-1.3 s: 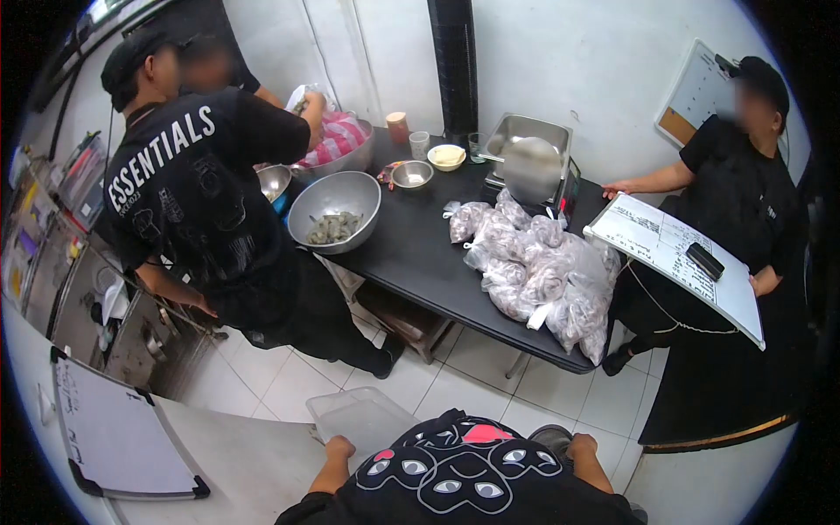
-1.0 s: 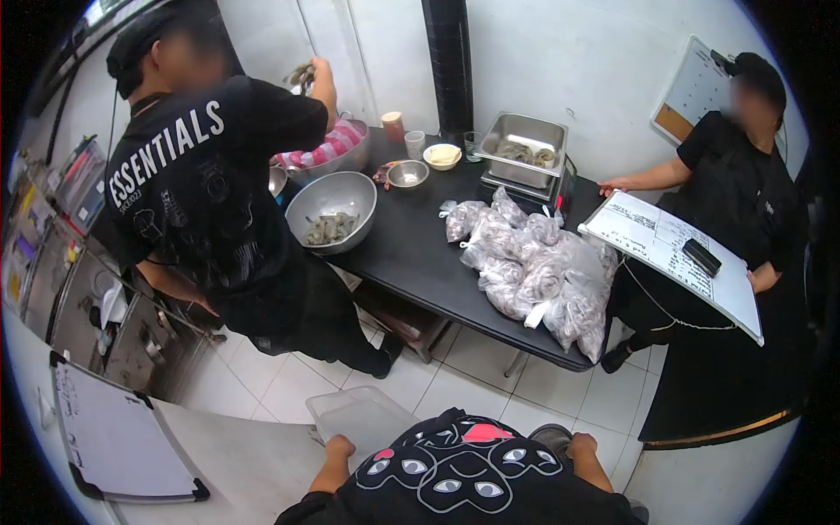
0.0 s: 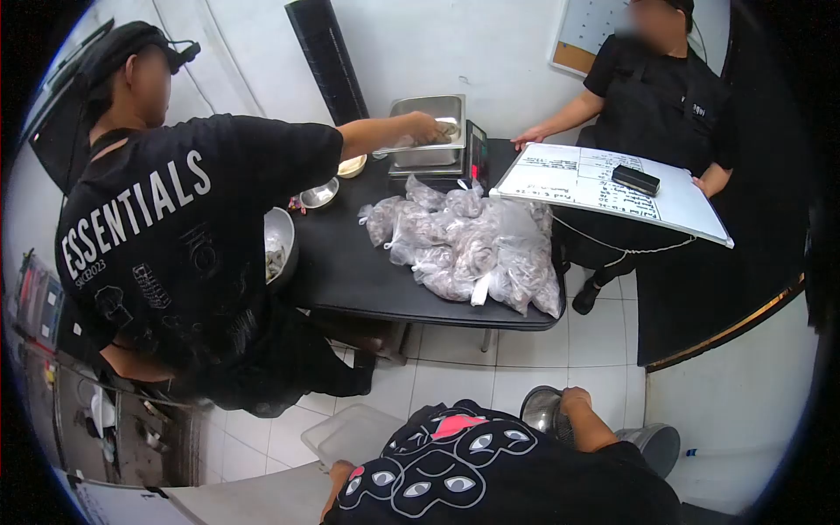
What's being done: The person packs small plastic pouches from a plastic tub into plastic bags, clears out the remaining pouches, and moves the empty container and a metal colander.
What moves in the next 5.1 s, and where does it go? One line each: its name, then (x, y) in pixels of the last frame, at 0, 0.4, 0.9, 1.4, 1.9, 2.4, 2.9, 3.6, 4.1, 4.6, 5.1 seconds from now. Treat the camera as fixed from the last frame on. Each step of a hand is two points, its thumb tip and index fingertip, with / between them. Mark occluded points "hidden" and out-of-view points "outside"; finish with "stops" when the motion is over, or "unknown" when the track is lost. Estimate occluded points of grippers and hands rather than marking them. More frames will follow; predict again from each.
clear plastic tub: (352, 440) (351, 440) (348, 445) (348, 448) (345, 449) (363, 442) (375, 428) (386, 409) (392, 398) (393, 405) (401, 422)
metal colander: (546, 412) (547, 416) (544, 421) (534, 434) (550, 434) (563, 384) (578, 356) (575, 350) hidden hidden hidden
left hand: (354, 466)/(348, 464) (354, 468)/(347, 465) (352, 472)/(347, 471) (349, 477)/(343, 475) (349, 469)/(345, 469) (366, 454)/(362, 454) (381, 458)/(377, 459) (389, 440)/(384, 440) (394, 424)/(388, 427) (396, 428)/(388, 433) (404, 445)/(397, 450)
right hand: (567, 408)/(569, 402) (568, 412)/(569, 403) (564, 419)/(568, 410) (558, 434)/(565, 422) (570, 436)/(574, 430) (580, 376)/(582, 372) (592, 352)/(592, 347) (593, 356)/(591, 350) (591, 350)/(591, 347) (591, 348)/(592, 349) (595, 351)/(597, 351)

